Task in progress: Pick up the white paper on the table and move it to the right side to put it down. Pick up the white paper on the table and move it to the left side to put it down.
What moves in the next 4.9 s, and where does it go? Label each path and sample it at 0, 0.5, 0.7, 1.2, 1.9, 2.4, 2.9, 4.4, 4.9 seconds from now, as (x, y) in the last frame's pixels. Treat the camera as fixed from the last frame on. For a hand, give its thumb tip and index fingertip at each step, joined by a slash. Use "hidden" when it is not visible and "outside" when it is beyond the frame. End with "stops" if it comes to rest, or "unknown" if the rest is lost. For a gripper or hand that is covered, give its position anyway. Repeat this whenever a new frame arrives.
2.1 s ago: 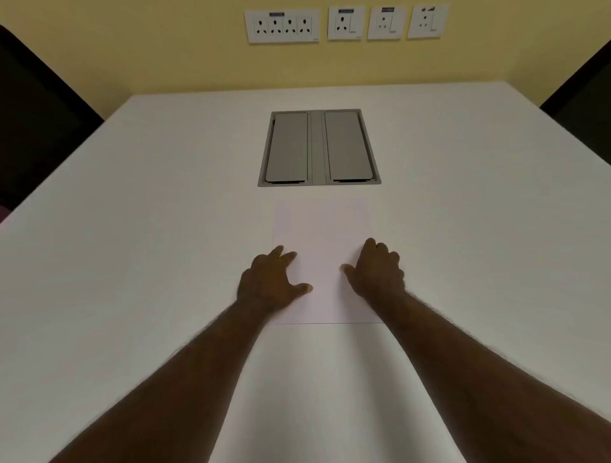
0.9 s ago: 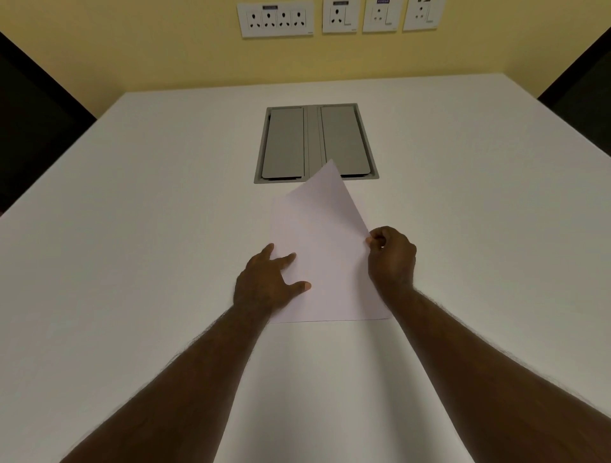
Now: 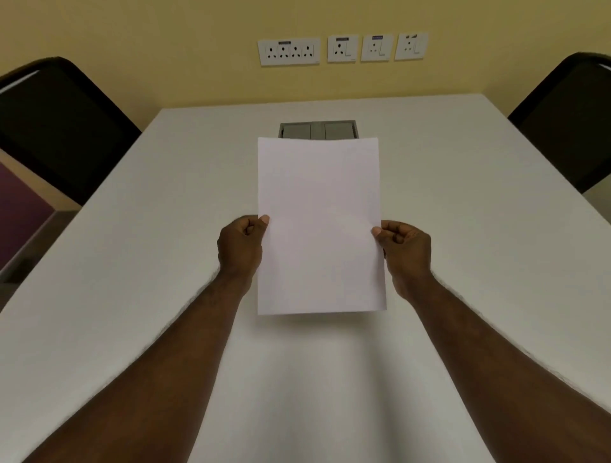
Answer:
white paper sheet: (320, 226) (357, 292) (400, 351) (544, 424) outside (599, 439) (591, 441) (598, 419) (598, 419)
left hand: (264, 217)/(266, 231) (268, 282)/(275, 297) (298, 336)/(304, 351) (452, 434)/outside outside/(509, 446) outside/(542, 445) outside/(547, 432) (430, 382)/(350, 291) (285, 282)/(257, 237)
right hand: (374, 233)/(374, 228) (448, 301)/(449, 292) (508, 359)/(507, 347) outside outside outside/(607, 376) outside/(603, 371) (512, 349)/(529, 281) (387, 278)/(411, 235)

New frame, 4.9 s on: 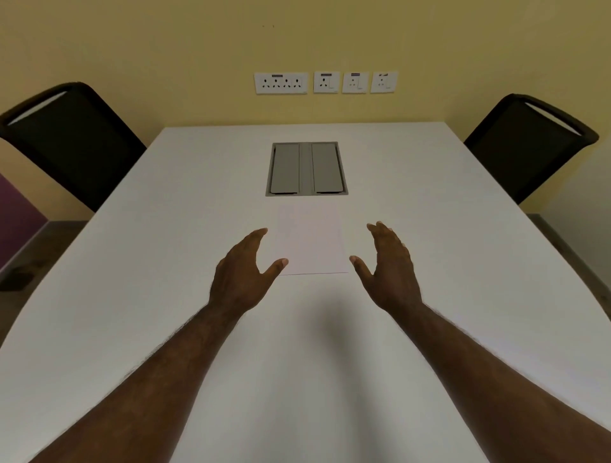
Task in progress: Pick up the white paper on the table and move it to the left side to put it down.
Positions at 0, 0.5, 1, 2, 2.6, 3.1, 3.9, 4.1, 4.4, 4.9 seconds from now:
white paper sheet: (311, 237) (311, 237) (311, 237) (309, 228) (301, 235) (278, 297) (153, 420) (122, 418) (104, 415) (93, 423)
left hand: (283, 256)/(262, 226) (285, 240)/(273, 220) (294, 260)/(283, 239) (291, 248)/(266, 226) (263, 237)/(265, 239) (223, 306)/(224, 305) (84, 404)/(88, 401) (74, 393)/(76, 395) (83, 379)/(83, 381) (98, 367)/(101, 363)
right hand: (355, 255)/(372, 225) (330, 245)/(343, 222) (326, 244)/(345, 235) (335, 238)/(336, 237) (336, 253)/(337, 247) (323, 326)/(326, 304) (224, 439)/(233, 406) (183, 445)/(196, 415) (143, 441)/(162, 419) (126, 456)/(154, 411)

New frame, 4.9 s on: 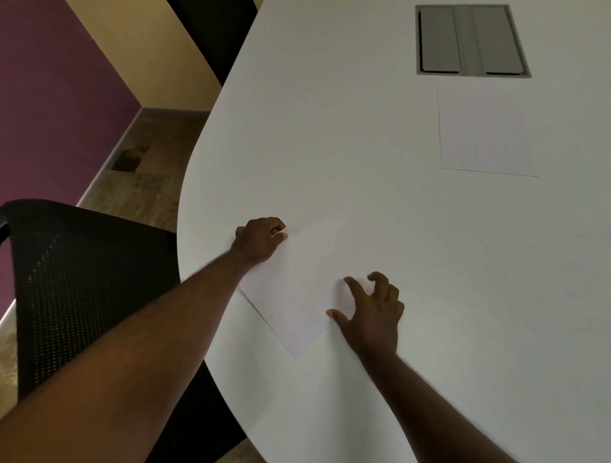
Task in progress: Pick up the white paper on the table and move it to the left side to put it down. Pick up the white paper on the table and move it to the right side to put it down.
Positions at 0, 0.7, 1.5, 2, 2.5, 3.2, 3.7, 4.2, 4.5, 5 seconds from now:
white paper sheet: (305, 277) (291, 264) (319, 274) (319, 274) (319, 274) hidden hidden hidden hidden hidden
left hand: (284, 232)/(284, 229) (284, 280)/(278, 233) (305, 252)/(282, 209) (460, 196)/(395, 134) outside/(600, 53) (533, 129)/(497, 92) (476, 147)/(455, 120) (466, 157)/(450, 130) stops
right hand: (328, 310)/(346, 278) (290, 302)/(319, 272) (323, 274)/(352, 238) (506, 203)/(554, 153) outside (591, 134)/outside (508, 146)/(532, 121) (527, 132)/(536, 130) (538, 133)/(535, 124) (541, 137)/(534, 121)

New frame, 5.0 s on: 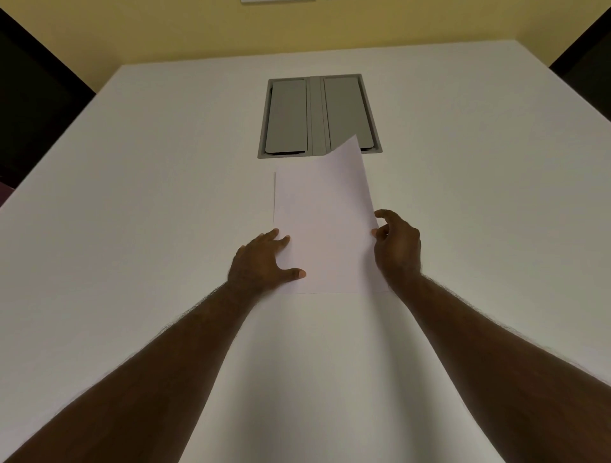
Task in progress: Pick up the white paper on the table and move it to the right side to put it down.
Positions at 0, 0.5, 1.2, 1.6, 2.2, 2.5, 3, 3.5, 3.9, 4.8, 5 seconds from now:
white paper sheet: (327, 224) (328, 224) (332, 215) (420, 257) hidden hidden hidden hidden hidden outside outside
left hand: (302, 270)/(283, 232) (304, 269)/(277, 221) (266, 217)/(266, 215) (291, 272)/(292, 261) unknown
right hand: (386, 235)/(376, 215) (375, 232)/(372, 229) (395, 239)/(391, 228) (583, 348)/(578, 315) unknown

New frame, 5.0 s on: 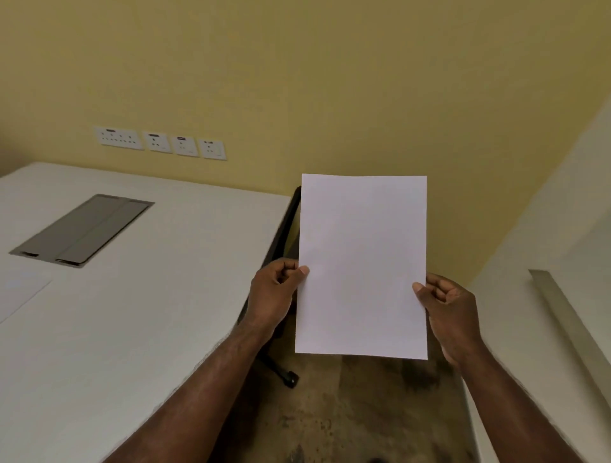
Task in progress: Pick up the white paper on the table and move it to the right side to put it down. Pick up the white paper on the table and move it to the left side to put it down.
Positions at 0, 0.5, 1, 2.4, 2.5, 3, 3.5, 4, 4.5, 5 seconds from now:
white paper sheet: (363, 265) (327, 193) (270, 176) (206, 252) (206, 253) (211, 255) stops
left hand: (304, 263)/(307, 268) (294, 203)/(296, 207) (242, 185)/(245, 188) (197, 264)/(188, 265) (202, 268)/(187, 269) (204, 268)/(185, 267) (205, 267)/(186, 266) (184, 241)/(157, 238) (169, 265)/(118, 269) outside
right hand: (411, 281)/(418, 269) (361, 191)/(360, 184) (298, 170)/(294, 165) (224, 238)/(215, 233) (225, 238)/(213, 232) (226, 239)/(212, 234) (227, 239)/(213, 235) (202, 214)/(187, 200) (161, 223)/(126, 205) (109, 430)/(1, 462)

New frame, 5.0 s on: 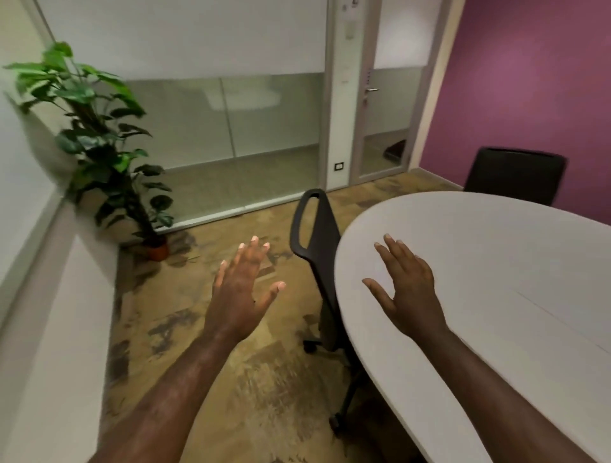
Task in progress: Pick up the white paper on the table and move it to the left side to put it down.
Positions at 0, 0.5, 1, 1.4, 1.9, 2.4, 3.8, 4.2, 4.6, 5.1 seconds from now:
left hand: (275, 280)/(261, 241) (192, 212)/(183, 189) (220, 166)/(216, 153) (256, 142)/(256, 132) (318, 131)/(322, 122) (382, 138)/(392, 133) (509, 215)/(530, 219) (540, 255)/(562, 262) (545, 280)/(572, 291) (544, 280)/(574, 289)
right hand: (362, 278)/(372, 245) (253, 211)/(262, 188) (260, 164)/(268, 150) (284, 147)/(293, 136) (335, 142)/(346, 136) (392, 151)/(405, 150) (493, 229)/(505, 236) (521, 267)/(537, 277) (542, 290)/(554, 304) (549, 304)/(542, 303)

